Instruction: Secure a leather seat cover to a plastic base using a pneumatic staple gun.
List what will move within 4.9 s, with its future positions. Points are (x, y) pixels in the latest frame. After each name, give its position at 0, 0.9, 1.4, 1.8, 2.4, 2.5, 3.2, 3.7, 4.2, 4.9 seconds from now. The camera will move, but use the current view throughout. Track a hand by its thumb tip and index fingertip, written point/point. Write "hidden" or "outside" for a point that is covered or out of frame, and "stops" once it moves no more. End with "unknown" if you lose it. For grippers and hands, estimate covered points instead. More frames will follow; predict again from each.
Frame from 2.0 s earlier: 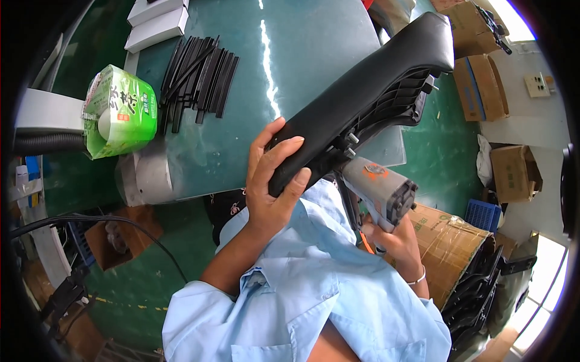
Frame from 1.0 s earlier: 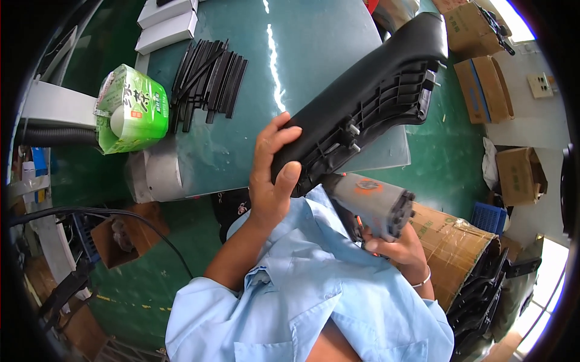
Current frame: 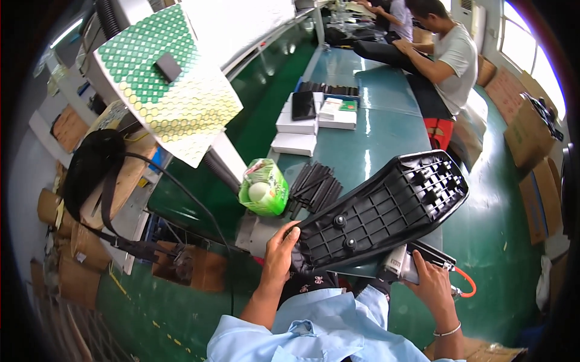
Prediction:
black leather seat with ribbed plastic base: (379, 215) (378, 199) (383, 197) (374, 195) (365, 184) (360, 186) (257, 259) (251, 259) (225, 263) (197, 219)
gray pneumatic staple gun: (412, 266) (405, 257) stops
left hand: (297, 227)/(302, 221) (284, 235)/(281, 226) (326, 217)/(319, 202) (338, 233)/(326, 215) (308, 259)/(300, 232) (299, 265)/(292, 239) (234, 300)/(245, 294) (228, 307)/(235, 284) (226, 297)/(220, 284) (179, 210)/(177, 220)
right hand: (405, 284)/(418, 251) (401, 256)/(410, 244) (416, 216)/(409, 214) (403, 205)/(402, 203) (412, 206)/(416, 186) (401, 223)/(410, 196) (299, 307)/(301, 281) (295, 305)/(302, 279) (271, 312)/(276, 279) (306, 272)/(301, 263)

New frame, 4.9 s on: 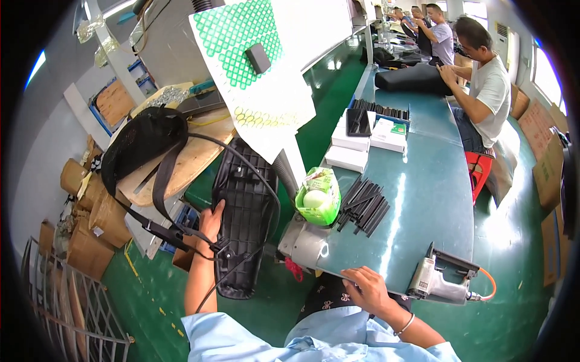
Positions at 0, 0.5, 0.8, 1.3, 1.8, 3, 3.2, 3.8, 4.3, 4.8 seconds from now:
black leather seat with ribbed plastic base: (245, 215) (263, 183) (266, 186) (272, 182) (340, 121) stops
gray pneumatic staple gun: (440, 279) (440, 279) (440, 279) (440, 279) (440, 279) (438, 270) (438, 255) stops
left hand: (224, 204)/(218, 213) (239, 188)/(234, 183) (248, 225)/(240, 220) (256, 207)/(250, 200) (279, 244)/(278, 238) (350, 268)/(351, 262) (352, 266)/(354, 261) (350, 269)/(351, 263) stops
right hand: (347, 283)/(344, 273) (360, 274)/(358, 267) (356, 276)/(355, 268) (357, 276)/(356, 269) (358, 279)/(356, 271) (442, 266)/(444, 276) (442, 252)/(445, 260) stops

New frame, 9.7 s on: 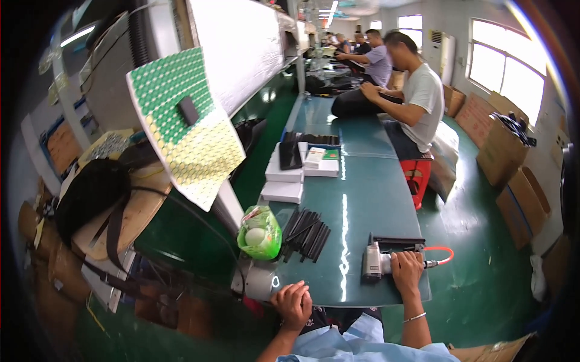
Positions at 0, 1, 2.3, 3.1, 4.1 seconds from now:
gray pneumatic staple gun: (389, 260) (377, 259) (379, 244) (383, 247) (383, 247)
left hand: (308, 293)/(307, 288) (310, 293)/(310, 287) (303, 295)/(304, 290) (306, 295)/(306, 289) (336, 289)/(332, 286)

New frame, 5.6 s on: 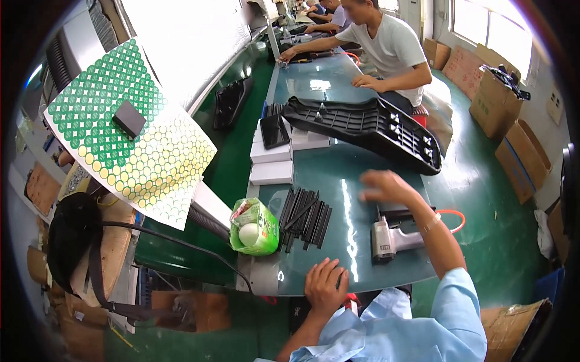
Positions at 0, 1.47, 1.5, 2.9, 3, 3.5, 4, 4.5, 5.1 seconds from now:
black leather seat with ribbed plastic base: (367, 129) (404, 172) (412, 185) (324, 333) (326, 336) (340, 334) (356, 349) (358, 349) outside
left hand: (346, 271)/(342, 269) (336, 261)/(339, 260) (332, 258)/(339, 258) (380, 216)/(386, 264) (381, 218)/(386, 267) (385, 225)/(395, 272) (284, 285)/(369, 299) (305, 312)/(370, 295) outside/(369, 339)
right hand: (361, 197)/(363, 179) (448, 230)/(467, 214) (455, 249)/(474, 234) (341, 317)/(377, 284) (358, 293)/(379, 277) (400, 284)/(402, 288) (383, 296)/(390, 301) (381, 310)/(405, 303) (357, 342)/(375, 337)

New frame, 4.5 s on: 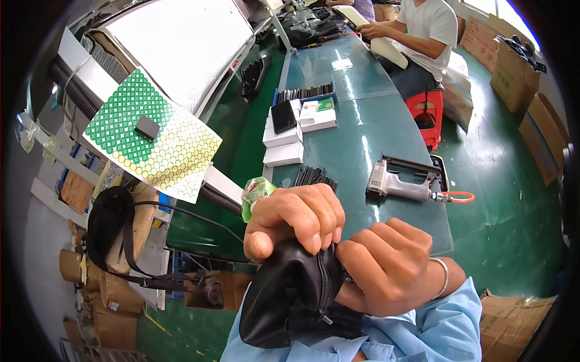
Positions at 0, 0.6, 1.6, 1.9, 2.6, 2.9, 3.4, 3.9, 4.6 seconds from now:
black leather seat with ribbed plastic base: (297, 297) (286, 310) (304, 295) (301, 293) (296, 307) (298, 309) (290, 302) (290, 310) (285, 312)
left hand: (241, 248)/(311, 250) (232, 301)/(304, 288) (240, 287)/(315, 260) (231, 282)/(306, 262) (230, 292)/(305, 278) (219, 297)/(319, 274) (226, 298)/(322, 271) (228, 303)/(320, 278) (243, 294)/(308, 286)
right hand: (339, 272)/(358, 267) (323, 303)/(337, 299) outside/(310, 358) (332, 298)/(357, 287) (339, 288)/(343, 283) (345, 292)/(352, 292) (325, 288)/(328, 284) (329, 278)/(330, 287) (320, 288)/(314, 288)

